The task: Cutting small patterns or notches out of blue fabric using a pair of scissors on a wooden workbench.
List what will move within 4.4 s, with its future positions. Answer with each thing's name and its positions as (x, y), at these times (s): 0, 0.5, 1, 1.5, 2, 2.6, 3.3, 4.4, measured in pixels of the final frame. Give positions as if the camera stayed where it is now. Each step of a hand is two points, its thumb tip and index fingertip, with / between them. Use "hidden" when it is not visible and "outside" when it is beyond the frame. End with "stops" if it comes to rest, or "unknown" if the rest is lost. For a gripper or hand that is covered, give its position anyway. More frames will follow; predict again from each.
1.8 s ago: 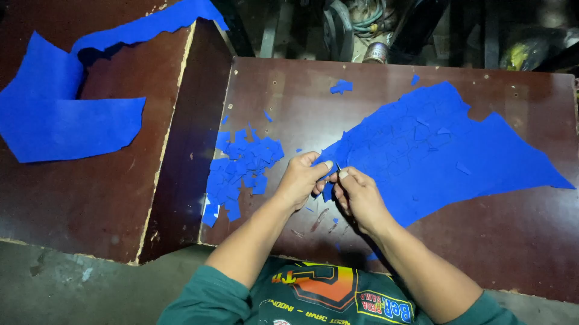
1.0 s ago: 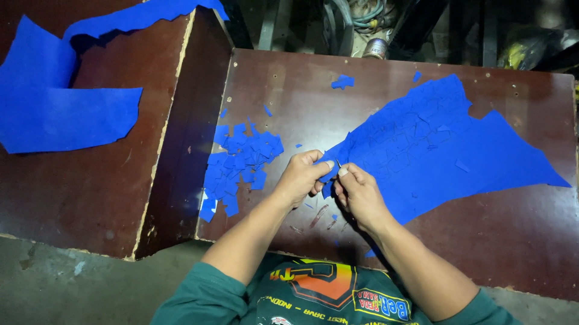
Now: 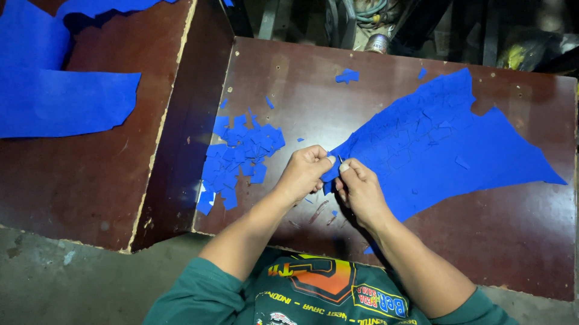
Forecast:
left hand: (331, 161)/(331, 166) (328, 164)/(330, 170) (327, 167)/(328, 172) (326, 168)/(327, 176) (324, 168)/(324, 174) (327, 171)/(327, 178) (324, 172)/(326, 180) (325, 180)/(325, 186)

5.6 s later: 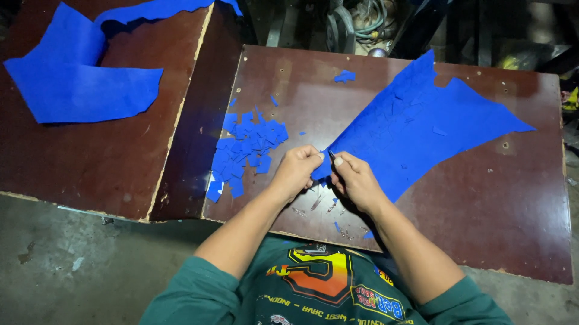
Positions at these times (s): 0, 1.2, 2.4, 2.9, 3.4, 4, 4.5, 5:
small dark scissors: (334, 158) (333, 159) (332, 160) (347, 167) (375, 148) (372, 145) (368, 147) (376, 147)
large blue fabric sheet with traced patterns: (423, 126) (421, 125) (418, 121) (404, 122) stops
small blue fabric cutout: hidden hidden hidden (319, 142) (329, 138) (339, 145) (344, 151) (346, 156)
left hand: (319, 160)/(323, 165) (323, 169)/(325, 174) (320, 168)/(323, 171) (316, 145)/(318, 143) (327, 131)/(327, 136) (332, 144)/(330, 140) (336, 142)/(335, 146) (336, 148)/(337, 144)
right hand: (337, 160)/(326, 165) (335, 161)/(330, 176) (334, 162)/(326, 170) (348, 155)/(335, 158) (375, 139)/(366, 136) (362, 148)/(358, 143) (356, 152)/(356, 145) (373, 140)/(361, 141)

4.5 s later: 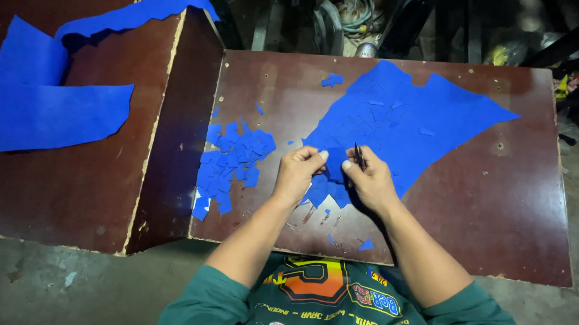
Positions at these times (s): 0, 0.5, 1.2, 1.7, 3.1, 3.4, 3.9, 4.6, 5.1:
small dark scissors: (359, 158) (367, 158) (364, 163) (352, 159) (343, 162) (343, 160) (344, 157) stops
small blue fabric cutout: (335, 162) (337, 168) (335, 140) (328, 134) (327, 141) (327, 141) (328, 141) (330, 142) (334, 142)
left hand: (325, 154)/(324, 158) (326, 161)/(327, 156) (331, 147)/(330, 144) (330, 141)/(327, 142) (329, 150)/(328, 150) (330, 150)/(329, 150) (332, 150)/(330, 150) (334, 153)/(333, 152) (336, 155)/(334, 153)
right hand: (346, 163)/(347, 156) (363, 152)/(351, 152) (366, 157)/(348, 148) (354, 164)/(342, 156) (347, 162)/(337, 166) (346, 161)/(337, 166) (348, 158)/(339, 164) (349, 157)/(342, 166) (349, 156)/(347, 171)

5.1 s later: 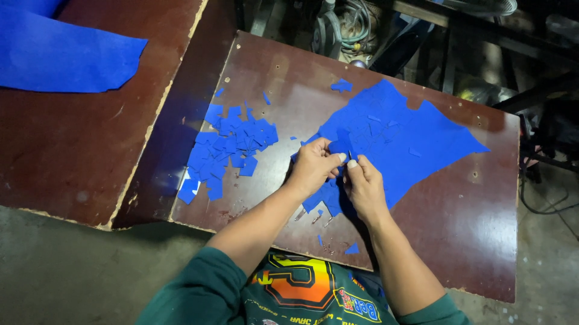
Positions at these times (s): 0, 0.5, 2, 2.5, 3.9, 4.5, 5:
left hand: (341, 157)/(338, 155) (343, 157)/(341, 156) (336, 148)/(334, 147) (339, 149)/(336, 149) (334, 149)/(330, 144) (340, 153)/(338, 151) (340, 154)/(337, 154)
right hand: (352, 160)/(347, 175) (355, 160)/(348, 172) (347, 168)/(336, 172) (348, 166)/(337, 171) stops

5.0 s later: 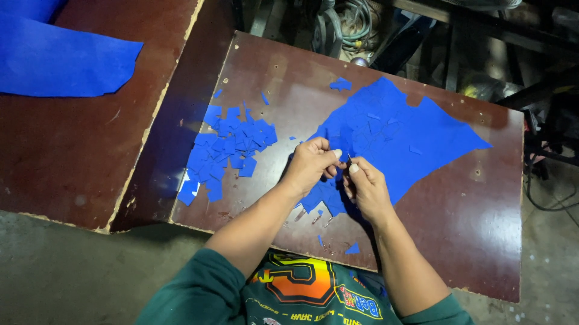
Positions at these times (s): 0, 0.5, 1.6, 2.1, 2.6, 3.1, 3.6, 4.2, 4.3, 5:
small dark scissors: (350, 162) (349, 161) (354, 159) (357, 167) (360, 169) (346, 162) (345, 159) (347, 158) (347, 157) (372, 158)
small blue fabric cutout: (342, 142) (343, 143) (345, 143) (347, 154) (335, 146) (339, 147) (338, 147) (342, 147) (342, 147) (347, 157)
left hand: (340, 154)/(337, 154) (339, 155)/(337, 154) (341, 156)/(339, 155) (347, 157)/(342, 147) (335, 146)/(331, 143) (338, 151)/(335, 146) (339, 149)/(335, 146) (342, 151)/(338, 150) stops
right hand: (352, 166)/(340, 168) (351, 165)/(341, 168) (357, 161)/(346, 164) (340, 167)/(344, 161) (364, 164)/(352, 152) (349, 164)/(339, 165) (349, 162)/(340, 163) (350, 161)/(342, 163) (349, 161)/(341, 163) (360, 159)/(364, 150)

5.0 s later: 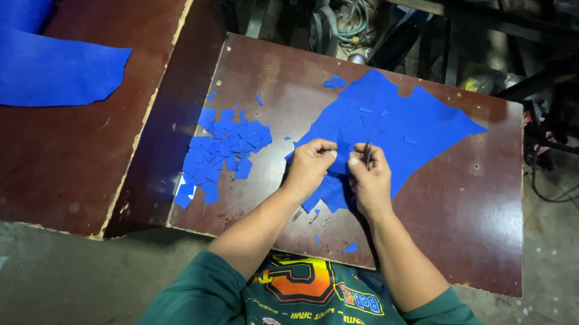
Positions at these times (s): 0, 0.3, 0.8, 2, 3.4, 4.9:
small dark scissors: (367, 156) (366, 153) (347, 159) (355, 169) (339, 160) (343, 156)
small blue fabric cutout: (342, 156) (343, 154) (336, 146) (334, 143) (331, 148) (338, 147)
right hand: (355, 158)/(359, 149) (353, 157)/(355, 149) (350, 161)/(336, 169) (360, 162)/(347, 158) (343, 164)/(334, 167) (346, 159)/(338, 165)

